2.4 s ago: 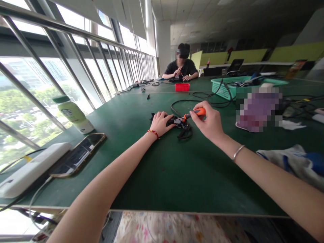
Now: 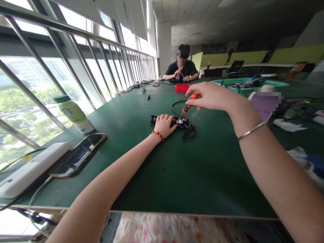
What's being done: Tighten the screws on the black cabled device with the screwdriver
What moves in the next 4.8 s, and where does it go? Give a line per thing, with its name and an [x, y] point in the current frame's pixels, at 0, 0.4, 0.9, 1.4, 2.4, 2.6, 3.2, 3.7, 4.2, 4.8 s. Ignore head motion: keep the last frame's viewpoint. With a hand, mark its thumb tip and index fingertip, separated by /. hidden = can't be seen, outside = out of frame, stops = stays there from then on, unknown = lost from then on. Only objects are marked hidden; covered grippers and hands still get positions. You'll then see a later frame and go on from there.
right hand: [185, 104]/[187, 101] [188, 103]/[191, 105] [188, 103]/[191, 106] [186, 102]/[192, 108] [185, 102]/[186, 102] [182, 96]/[189, 104] [186, 100]/[188, 104] [187, 102]/[189, 106] [186, 104]/[189, 108] [183, 111]/[193, 110]

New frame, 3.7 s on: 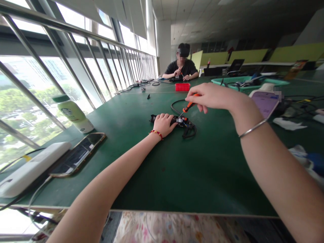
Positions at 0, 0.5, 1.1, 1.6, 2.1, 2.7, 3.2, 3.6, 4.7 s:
right hand: [186, 101]/[188, 105] [185, 103]/[189, 107] [183, 109]/[193, 109] [185, 110]/[187, 109] [187, 104]/[188, 104] [190, 101]/[188, 97] [186, 104]/[188, 101] [183, 106]/[194, 112] [179, 103]/[186, 110]

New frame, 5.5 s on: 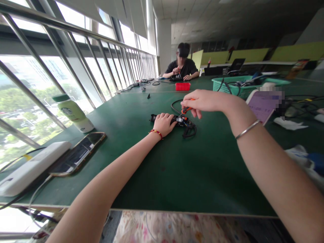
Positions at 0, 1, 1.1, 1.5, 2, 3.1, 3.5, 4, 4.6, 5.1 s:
orange and black screwdriver: [187, 109] [187, 109] [187, 109] [187, 109] [187, 106] [192, 110] [193, 117] [191, 118] [193, 117] [195, 117]
right hand: [181, 105]/[188, 112] [179, 103]/[186, 112] [179, 103]/[185, 112] [177, 102]/[186, 112] [185, 107]/[183, 99] [188, 103]/[192, 108] [194, 117]/[192, 113] [193, 119]/[192, 112] [196, 121]/[195, 112] [196, 119]/[196, 111]

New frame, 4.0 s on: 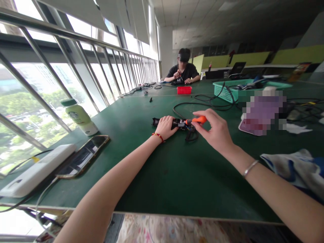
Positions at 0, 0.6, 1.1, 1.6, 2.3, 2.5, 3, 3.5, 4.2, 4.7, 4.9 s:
left hand: [177, 128]/[175, 121] [179, 127]/[177, 117] [180, 127]/[181, 120] [180, 128]/[179, 117] [179, 128]/[176, 122] stops

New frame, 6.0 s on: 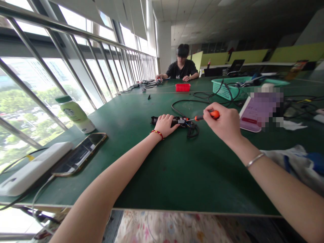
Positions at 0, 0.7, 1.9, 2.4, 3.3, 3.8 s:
right hand: [205, 112]/[205, 116] [203, 113]/[204, 114] [202, 117]/[202, 106] [201, 118]/[199, 110] [201, 117]/[199, 113] [200, 116]/[199, 114]

